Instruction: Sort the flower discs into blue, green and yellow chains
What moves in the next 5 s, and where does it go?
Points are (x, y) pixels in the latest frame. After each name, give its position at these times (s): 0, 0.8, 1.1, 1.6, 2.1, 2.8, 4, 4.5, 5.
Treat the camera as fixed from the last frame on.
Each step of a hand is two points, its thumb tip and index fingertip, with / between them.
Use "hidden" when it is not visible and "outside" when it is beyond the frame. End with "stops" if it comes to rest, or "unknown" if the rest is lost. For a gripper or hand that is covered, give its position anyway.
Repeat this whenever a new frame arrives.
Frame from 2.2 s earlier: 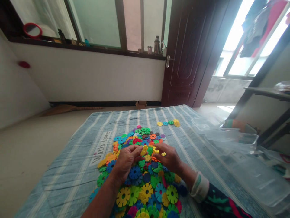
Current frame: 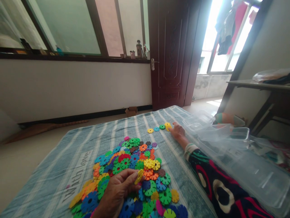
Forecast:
yellow flower disc: (139, 176) (139, 177) (140, 177) (139, 176) (138, 176) (172, 129) stops

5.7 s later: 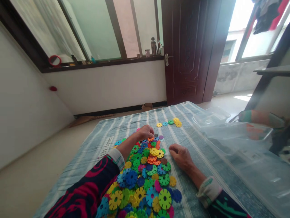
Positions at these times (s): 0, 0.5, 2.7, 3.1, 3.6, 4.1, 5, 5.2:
green flower disc: (166, 167) (166, 167) (168, 167) (167, 147) (167, 129) (172, 122) stops
left hand: (154, 137)/(154, 137) (138, 159)/(142, 156) (166, 175)/(167, 169) (168, 166)/(165, 169) (165, 128)/(165, 132) (172, 123)/(170, 122) (172, 122)/(169, 121) (169, 122)/(167, 121)

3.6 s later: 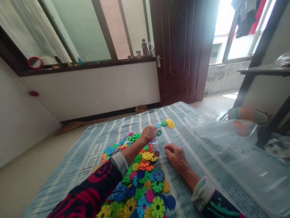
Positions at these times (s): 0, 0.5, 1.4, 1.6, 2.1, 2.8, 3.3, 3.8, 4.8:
green flower disc: (159, 133) (164, 124) stops
yellow flower disc: (147, 156) (147, 156) (147, 156) (147, 156) (147, 156) (149, 152) (147, 157) (147, 157) (163, 126)
left hand: (158, 130)/(157, 135) (165, 125)/(163, 125) (165, 124)/(163, 123) (162, 124)/(160, 123) (148, 154)/(149, 152) (144, 155)/(140, 156) (142, 156)/(143, 160) (140, 155)/(140, 159) (163, 126)/(162, 127)

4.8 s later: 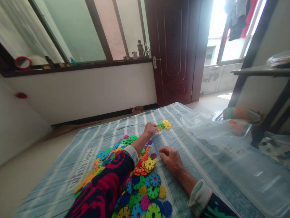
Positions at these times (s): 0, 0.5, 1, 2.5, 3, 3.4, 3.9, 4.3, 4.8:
yellow flower disc: (159, 128) (162, 126) (162, 128) (166, 127) (167, 127) stops
green flower disc: hidden hidden hidden hidden hidden (134, 163) (131, 162) (132, 164) (157, 130)
left hand: (160, 127)/(158, 129) (162, 124)/(160, 123) (164, 129)/(159, 129) (170, 129)/(166, 129) (168, 128)/(166, 129) (149, 145)/(149, 146) (130, 164)/(130, 164) (130, 163)/(128, 161) (157, 129)/(155, 130)

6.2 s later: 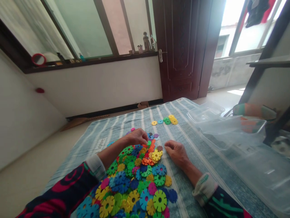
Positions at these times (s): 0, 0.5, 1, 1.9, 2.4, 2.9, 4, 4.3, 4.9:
green flower disc: (159, 180) (159, 180) (160, 184) (157, 149) (166, 121) stops
left hand: (146, 144)/(147, 144) (158, 189)/(156, 186) (161, 182)/(156, 184) (153, 148)/(154, 153) (166, 121)/(165, 123) (168, 120)/(165, 120) (167, 125)/(166, 124) (162, 152)/(162, 151) (157, 183)/(154, 185)

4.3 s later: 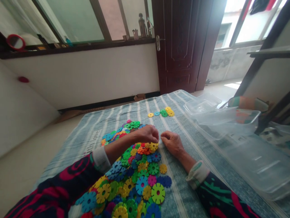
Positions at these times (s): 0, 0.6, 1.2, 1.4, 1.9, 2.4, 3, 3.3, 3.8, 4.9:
green flower disc: (154, 168) (155, 170) (159, 121) (162, 114) stops
green flower disc: hidden hidden (153, 169) (153, 169) (153, 169) (153, 169) (153, 169) (153, 169) (153, 169) (163, 114)
left hand: (157, 143)/(157, 143) (151, 171)/(149, 173) (156, 119)/(157, 124) (164, 115)/(162, 116) (164, 112)/(161, 113) (164, 117)/(162, 114) (154, 147)/(154, 148) (150, 170)/(154, 172) (148, 172)/(150, 173) (163, 112)/(162, 113)

